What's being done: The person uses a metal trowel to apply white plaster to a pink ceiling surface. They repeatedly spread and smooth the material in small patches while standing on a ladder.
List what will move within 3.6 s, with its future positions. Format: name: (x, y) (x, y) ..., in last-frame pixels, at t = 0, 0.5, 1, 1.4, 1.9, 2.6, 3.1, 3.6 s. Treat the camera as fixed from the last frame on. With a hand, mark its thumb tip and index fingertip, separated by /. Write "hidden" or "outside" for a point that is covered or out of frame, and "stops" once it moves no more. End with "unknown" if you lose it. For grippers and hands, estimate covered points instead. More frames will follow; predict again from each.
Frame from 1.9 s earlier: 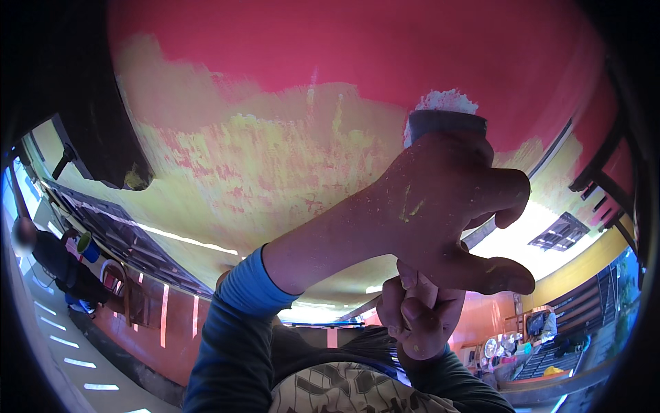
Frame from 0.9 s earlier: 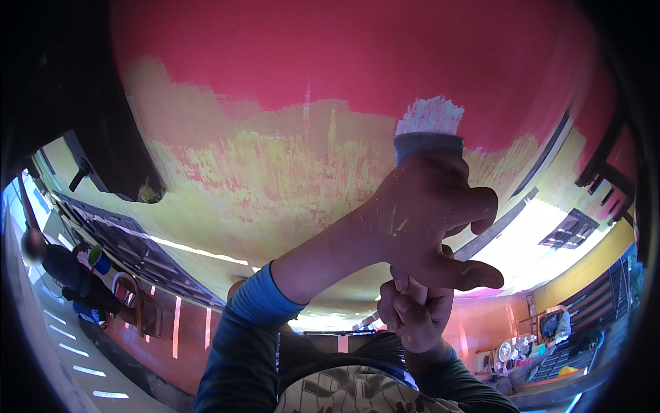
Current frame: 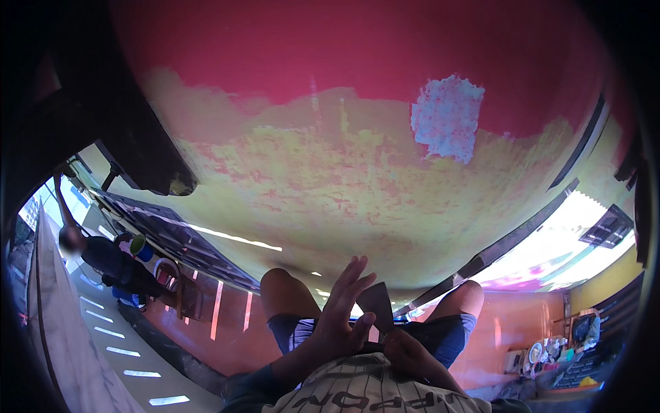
metal putty knife with wooden handle: (381, 316) (362, 309) (371, 289) (411, 241) (422, 217) (424, 204) (422, 214) (426, 209)
left hand: (373, 311)/(370, 274) (348, 321)/(372, 316) (379, 303)/(392, 319) (412, 304)/(418, 273) (407, 269)/(422, 262) (410, 264)/(426, 261) (414, 257)/(424, 259) (419, 263)/(425, 262)
right hand: (388, 347)/(386, 343) (360, 361)/(355, 349) (429, 318)/(423, 303) (412, 240)/(401, 232) (399, 222)/(411, 212) (402, 219)/(415, 206) (407, 198)/(413, 195) (403, 206)/(411, 199)

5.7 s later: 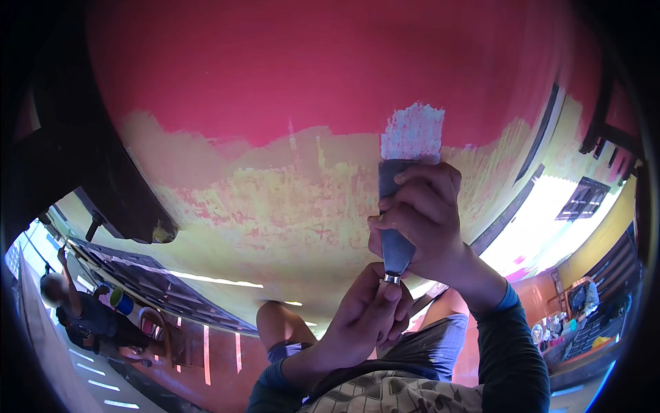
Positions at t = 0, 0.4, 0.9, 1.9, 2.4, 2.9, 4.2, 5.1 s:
metal putty knife with wooden handle: (400, 233) (401, 220) (395, 231) (398, 213) (399, 225) (396, 226) (398, 219) (398, 220)
left hand: (391, 279)/(410, 271) (396, 283)/(412, 279) (391, 286)/(403, 284) (388, 275)/(403, 275) stops
right hand: (380, 233)/(386, 221) (379, 219)/(390, 209) (375, 221)/(386, 217) (374, 215)/(389, 205) (375, 223)/(388, 210) (374, 227)/(387, 215) (375, 218)/(388, 207) (374, 220)/(386, 207)

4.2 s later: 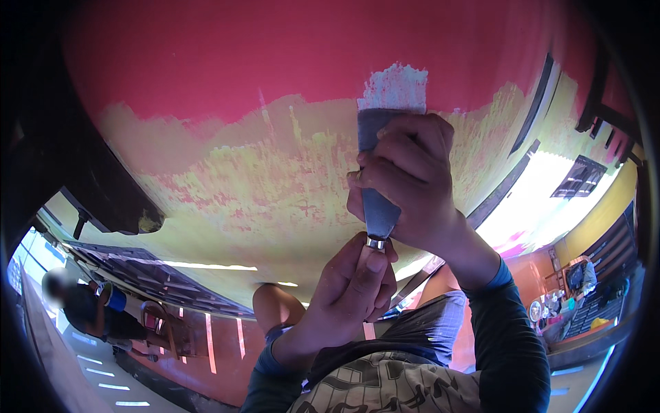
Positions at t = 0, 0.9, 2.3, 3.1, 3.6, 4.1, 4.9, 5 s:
metal putty knife with wooden handle: (383, 195) (383, 196) (387, 174) (386, 204) (389, 182) (388, 180) (389, 196) (385, 176)
left hand: (376, 251)/(393, 260) (378, 250)/(396, 258) (384, 247)/(401, 252) (389, 258)/(406, 263) (382, 244)/(407, 257) (379, 239)/(401, 247) (387, 244)/(412, 260) (378, 241)/(402, 250)
right hand: (359, 195)/(371, 183) (358, 197)/(369, 182) (370, 174)/(376, 169) (359, 194)/(366, 184) (369, 178)/(377, 169) (363, 168)/(373, 164) (361, 176)/(367, 161) (359, 176)/(368, 162)

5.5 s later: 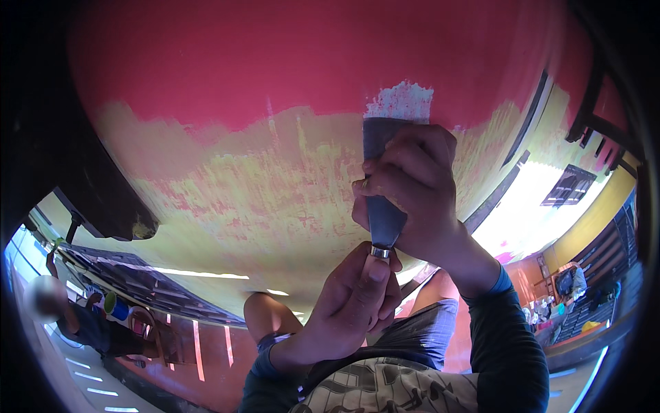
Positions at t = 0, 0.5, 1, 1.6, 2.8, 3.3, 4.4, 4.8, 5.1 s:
metal putty knife with wooden handle: (387, 204) (388, 186) (389, 183) (384, 181) (412, 226) (397, 183) (409, 182) (404, 172) (406, 173)
left hand: (384, 256)/(405, 266) (379, 251)/(400, 259) (372, 244)/(400, 258) (378, 239)/(396, 251) (397, 325)/(386, 306) (450, 240)/(435, 216) (463, 222)/(456, 212) (461, 238)/(440, 225) (473, 243)/(445, 226)
right hand: (359, 191)/(369, 175) (366, 180)/(372, 172) (368, 184)/(377, 176) (358, 178)/(367, 162) (396, 272)/(381, 268) (367, 299)/(378, 251) (391, 295)/(400, 269) (429, 272)/(422, 235) (428, 281)/(423, 251)

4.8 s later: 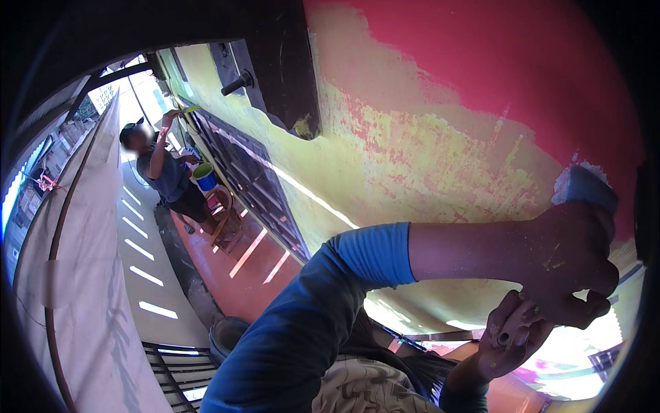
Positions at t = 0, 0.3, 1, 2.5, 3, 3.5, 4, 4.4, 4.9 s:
metal putty knife with wooden handle: (562, 237) (564, 240) (556, 246) (568, 246) (573, 235) (567, 248) (564, 252) (567, 242) (560, 258)
left hand: (564, 320)/(562, 298) (570, 330)/(567, 301) (571, 313)/(571, 300) (589, 311)/(582, 297) (597, 297)/(591, 289) (587, 307)/(585, 302) (591, 304)/(587, 297) (596, 303)/(589, 290) (589, 309)/(585, 299)
right hand: (520, 332)/(534, 298) (516, 338)/(527, 312) (475, 341)/(502, 328) (489, 331)/(522, 304) (491, 326)/(518, 306) (491, 328)/(534, 296) (496, 326)/(531, 291) (499, 325)/(528, 295) (486, 333)/(521, 304)

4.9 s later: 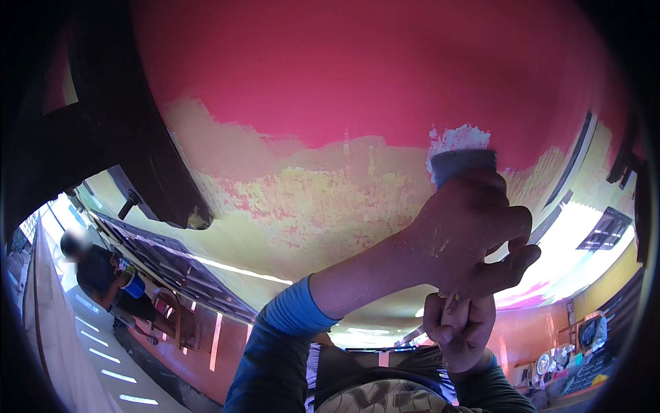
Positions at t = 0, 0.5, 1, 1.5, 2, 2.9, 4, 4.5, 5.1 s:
metal putty knife with wooden handle: (461, 225) (469, 209) (466, 209) (467, 220) (462, 207) (470, 211) (472, 214) (469, 194) (467, 199)
left hand: (518, 248)/(506, 245) (520, 234)/(513, 236) (515, 241)/(509, 239) (517, 250)/(508, 247) (510, 243)/(505, 239) (531, 252)/(515, 243) (543, 274)/(515, 230) (547, 265)/(510, 217) (545, 273)/(507, 220)
right hand: (429, 319)/(444, 283) (430, 326)/(449, 272) (427, 314)/(452, 271) (422, 328)/(452, 279) (419, 316)/(443, 265) (429, 321)/(450, 282) (436, 320)/(456, 289) (435, 315)/(457, 269) (439, 314)/(460, 275)

